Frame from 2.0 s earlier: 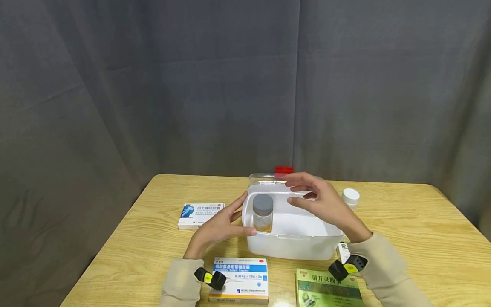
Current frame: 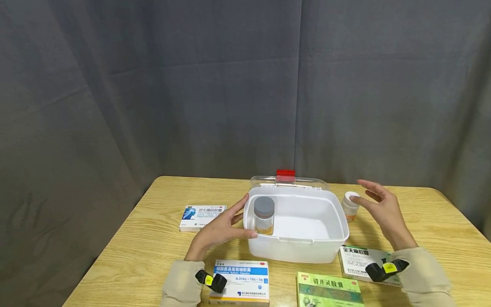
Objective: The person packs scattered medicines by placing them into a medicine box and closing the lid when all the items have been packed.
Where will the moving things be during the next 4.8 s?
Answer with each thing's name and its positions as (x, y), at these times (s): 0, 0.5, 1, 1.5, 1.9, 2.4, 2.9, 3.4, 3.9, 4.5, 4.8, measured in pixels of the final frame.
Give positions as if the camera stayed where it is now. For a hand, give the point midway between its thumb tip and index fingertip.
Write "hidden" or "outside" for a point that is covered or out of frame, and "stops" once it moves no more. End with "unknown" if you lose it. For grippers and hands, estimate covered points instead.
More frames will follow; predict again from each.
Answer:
white-capped pill bottle with orange label: (350, 206) (350, 206) (350, 206) (350, 206) (351, 206) (350, 206) (354, 203) (356, 199) (365, 193) (361, 184) (351, 183)
right hand: (350, 185) (346, 190) (344, 194) (344, 196) (345, 196) (344, 196) (348, 191) (351, 189) (360, 182) (355, 174) (347, 172)

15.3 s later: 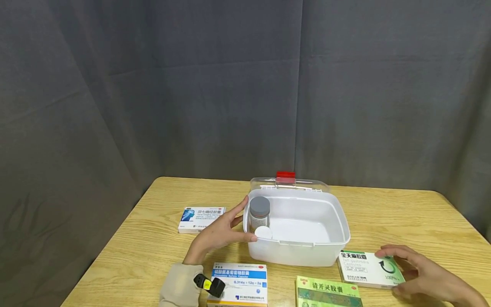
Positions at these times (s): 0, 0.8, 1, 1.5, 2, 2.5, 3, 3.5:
white and green medicine carton with circular arrow: (371, 269) (378, 259) (386, 253) (394, 240) (390, 226) (379, 217) (356, 212) (335, 208)
right hand: (378, 264) (384, 256) (391, 250) (400, 240) (397, 227) (389, 219) (366, 214) (347, 212)

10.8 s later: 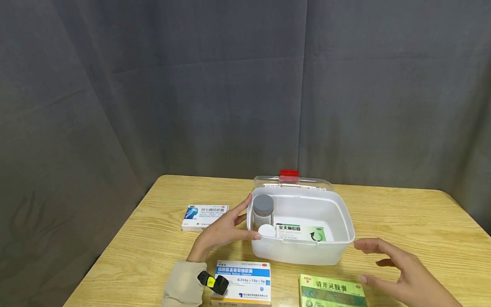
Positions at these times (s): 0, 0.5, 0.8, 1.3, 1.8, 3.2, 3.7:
yellow-green medicine carton: (333, 296) (333, 296) (333, 296) (333, 296) (333, 296) (340, 279) (338, 265)
right hand: (350, 252) (347, 269) (344, 277) (339, 285) (339, 289) (350, 276) (351, 266)

